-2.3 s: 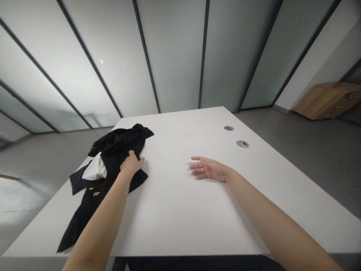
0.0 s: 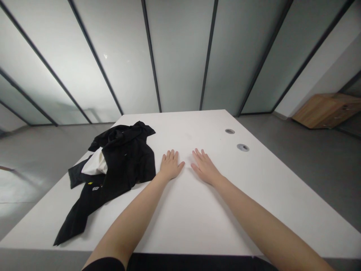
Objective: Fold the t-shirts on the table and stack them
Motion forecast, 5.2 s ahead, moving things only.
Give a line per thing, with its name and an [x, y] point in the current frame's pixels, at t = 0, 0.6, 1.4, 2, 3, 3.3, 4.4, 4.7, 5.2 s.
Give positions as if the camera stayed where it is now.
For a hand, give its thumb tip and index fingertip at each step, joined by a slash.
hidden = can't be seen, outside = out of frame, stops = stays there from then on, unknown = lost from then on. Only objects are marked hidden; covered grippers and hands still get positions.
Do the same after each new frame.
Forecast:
black Nike t-shirt: [129, 159] [129, 159] [129, 159] [129, 159] [129, 159] [129, 159] [129, 159] [129, 159] [175, 173]
right hand: [192, 164]/[191, 153] [191, 166]/[191, 156] [193, 165]/[192, 157] [193, 165]/[192, 157] [194, 165]/[192, 157] [194, 166]/[192, 158] [208, 152]/[204, 153] [207, 153]/[203, 154] [203, 157]/[198, 157]

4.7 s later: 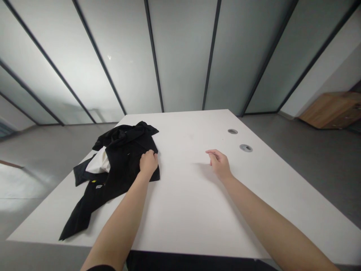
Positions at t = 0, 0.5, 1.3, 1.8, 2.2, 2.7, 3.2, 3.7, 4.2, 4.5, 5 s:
black Nike t-shirt: [131, 158] [176, 173] [182, 169] [191, 165] [190, 167] [194, 165] [204, 160] [188, 165] [188, 173] [191, 185] [190, 186]
left hand: [155, 154]/[155, 155] [194, 173]/[192, 177] [184, 168]/[185, 165] [180, 164]/[177, 159] [172, 163]/[172, 164] [151, 155]/[153, 153] [179, 164]/[182, 163] [161, 157]/[158, 161] [165, 159]/[158, 156] [166, 160]/[162, 166] [175, 162]/[171, 158]
right hand: [209, 153]/[205, 154] [204, 157]/[200, 157] [196, 164]/[197, 156] [210, 160]/[211, 154] [197, 168]/[192, 160] [206, 159]/[209, 152] [219, 156]/[224, 149] [202, 162]/[199, 160] [210, 157]/[211, 151] [212, 157]/[214, 163] [198, 162]/[198, 157]

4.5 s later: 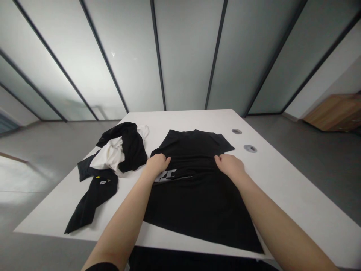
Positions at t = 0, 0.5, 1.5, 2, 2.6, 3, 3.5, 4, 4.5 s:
black Nike t-shirt: [195, 184] [194, 185] [194, 186] [192, 187] [196, 181] [195, 171] [197, 180] [200, 188] [198, 191]
left hand: [169, 158]/[165, 164] [178, 160]/[175, 156] [157, 154]/[149, 148] [179, 163]/[177, 156] [186, 156]/[181, 151] [186, 149]/[182, 144] [163, 148]/[166, 145] [201, 176]/[198, 165] [179, 153]/[171, 149]
right hand: [216, 156]/[218, 162] [202, 161]/[201, 156] [220, 155]/[226, 150] [201, 166]/[204, 161] [199, 152]/[204, 147] [200, 146]/[201, 141] [238, 142]/[228, 138] [235, 143]/[232, 137] [209, 160]/[208, 154]

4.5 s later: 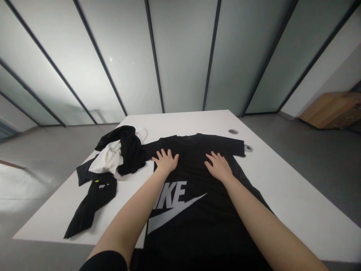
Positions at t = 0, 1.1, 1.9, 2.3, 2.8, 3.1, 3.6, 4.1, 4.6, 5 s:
black Nike t-shirt: [196, 192] [198, 183] [192, 194] [195, 195] [202, 206] [202, 204] [199, 203] stops
left hand: [177, 155]/[169, 151] [180, 160]/[175, 151] [180, 150]/[172, 149] [181, 152]/[177, 148] [191, 163]/[187, 155] [192, 166]/[185, 156] [184, 152]/[179, 146] [170, 151]/[165, 146] [158, 151]/[155, 149] [154, 147]/[154, 147]
right hand: [206, 161]/[206, 154] [201, 154]/[210, 145] [189, 169]/[192, 156] [200, 158]/[205, 151] [200, 160]/[209, 155] [190, 157]/[196, 149] [200, 151]/[207, 147] [210, 148]/[216, 144] [223, 144]/[224, 142] [222, 142]/[213, 143]

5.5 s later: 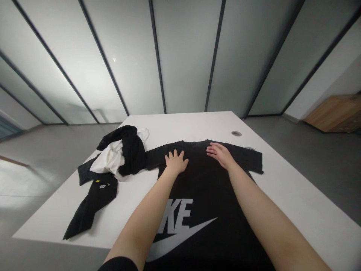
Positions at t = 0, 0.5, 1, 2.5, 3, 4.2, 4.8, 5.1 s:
left hand: [187, 158]/[182, 152] [187, 155]/[180, 149] [184, 154]/[178, 148] [148, 154]/[144, 152] [156, 145]/[154, 143] [177, 152]/[176, 155] [177, 156]/[175, 149] [180, 154]/[177, 148]
right hand: [212, 144]/[209, 144] [201, 149]/[201, 144] [221, 150]/[226, 146] [239, 144]/[232, 141] [236, 144]/[230, 142] [229, 142]/[224, 141] [218, 142]/[220, 143] [213, 143]/[216, 144]

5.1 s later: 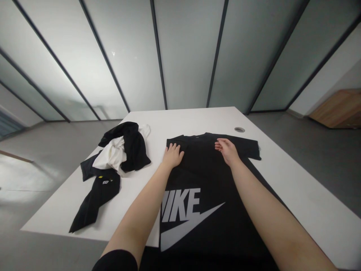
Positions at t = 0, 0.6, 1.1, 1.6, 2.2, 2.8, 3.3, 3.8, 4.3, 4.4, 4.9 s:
black Nike t-shirt: [205, 193] [204, 193] [190, 190] [189, 191] [194, 192] stops
left hand: [183, 151]/[179, 144] [183, 151]/[179, 144] [174, 149]/[172, 141] [174, 146]/[171, 143] [180, 151]/[174, 144] stops
right hand: [217, 139]/[219, 140] [192, 157]/[192, 151] [186, 155]/[188, 147] [204, 152]/[207, 146] [226, 147]/[225, 144] [239, 147]/[241, 145] [220, 144]/[218, 143] [223, 144]/[219, 141] [208, 152]/[208, 146] [208, 151]/[206, 147] [207, 142]/[206, 141]

